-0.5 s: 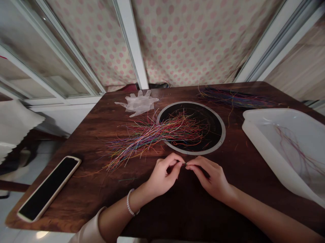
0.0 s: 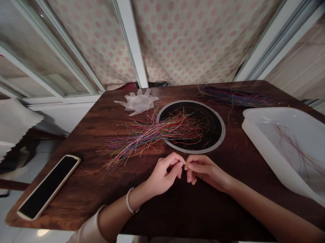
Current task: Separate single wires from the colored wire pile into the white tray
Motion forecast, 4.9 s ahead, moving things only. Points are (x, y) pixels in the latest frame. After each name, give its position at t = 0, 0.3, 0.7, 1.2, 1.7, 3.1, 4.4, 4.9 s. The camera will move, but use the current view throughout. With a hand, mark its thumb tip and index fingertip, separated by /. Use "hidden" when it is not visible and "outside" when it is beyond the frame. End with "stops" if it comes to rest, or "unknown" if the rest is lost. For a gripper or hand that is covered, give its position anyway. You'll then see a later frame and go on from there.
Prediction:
left hand: (184, 163)/(185, 167) (188, 166)/(187, 171) (189, 169)/(187, 170) (188, 167)/(186, 170) (186, 162)/(182, 165) (189, 170)/(185, 170) (188, 173)/(186, 174) (184, 167)/(188, 171)
right hand: (188, 165)/(186, 171) (190, 172)/(188, 177) (190, 171)/(188, 176) (188, 170)/(187, 176) (185, 167)/(185, 172) (189, 167)/(191, 178) (190, 169)/(192, 181) (190, 167)/(191, 176)

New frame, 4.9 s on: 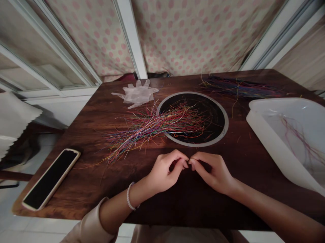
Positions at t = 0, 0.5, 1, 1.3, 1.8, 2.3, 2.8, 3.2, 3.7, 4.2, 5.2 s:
left hand: (184, 160)/(189, 164) (184, 161)/(188, 159) (183, 160)/(186, 161) (182, 159)/(185, 161) (181, 159)/(183, 163) (182, 160)/(183, 166) (186, 154)/(184, 154) (189, 158)/(189, 163) (189, 156)/(186, 161) (189, 156)/(185, 160) (184, 162)/(185, 166)
right hand: (191, 161)/(192, 169) (193, 161)/(191, 168) (192, 162)/(192, 169) (192, 160)/(189, 162) (189, 160)/(186, 160) (191, 158)/(188, 162) (195, 158)/(188, 159) (197, 155)/(190, 156) (192, 156)/(189, 155) (192, 157)/(189, 157) (186, 162)/(187, 162)

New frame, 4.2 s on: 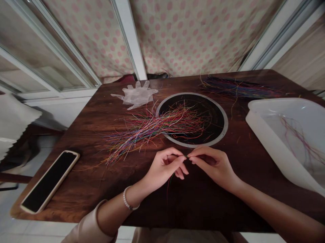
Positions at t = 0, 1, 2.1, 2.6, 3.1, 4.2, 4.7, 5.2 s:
left hand: (189, 157)/(185, 161) (184, 164)/(185, 168) (189, 161)/(183, 167) (186, 163)/(181, 167) (187, 162)/(182, 168) (184, 163)/(182, 167) stops
right hand: (191, 158)/(188, 158) (186, 163)/(186, 164) (187, 162)/(189, 166) (187, 162)/(188, 167) (185, 166)/(187, 171) (184, 170)/(186, 174) stops

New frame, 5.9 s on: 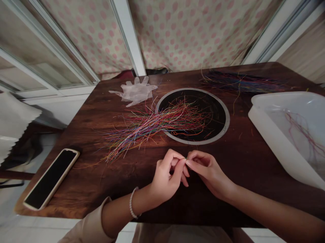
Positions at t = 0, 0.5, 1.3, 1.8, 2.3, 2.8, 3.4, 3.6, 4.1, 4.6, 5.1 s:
left hand: (185, 160)/(183, 163) (189, 158)/(184, 161) (187, 155)/(182, 158) (188, 156)/(182, 160) (189, 158)/(184, 161) (188, 159)/(189, 161) (183, 158)/(186, 166) (183, 159)/(186, 168) (187, 159)/(190, 161) (191, 160)/(188, 161) (190, 161)/(187, 166)
right hand: (185, 161)/(189, 166) (187, 158)/(190, 159) (193, 151)/(189, 153) (192, 156)/(192, 158) (192, 156)/(193, 159) (191, 159)/(192, 164) (189, 163)/(192, 167) (189, 163)/(193, 167) (190, 157)/(193, 163) (191, 157)/(193, 163) (191, 161)/(192, 164)

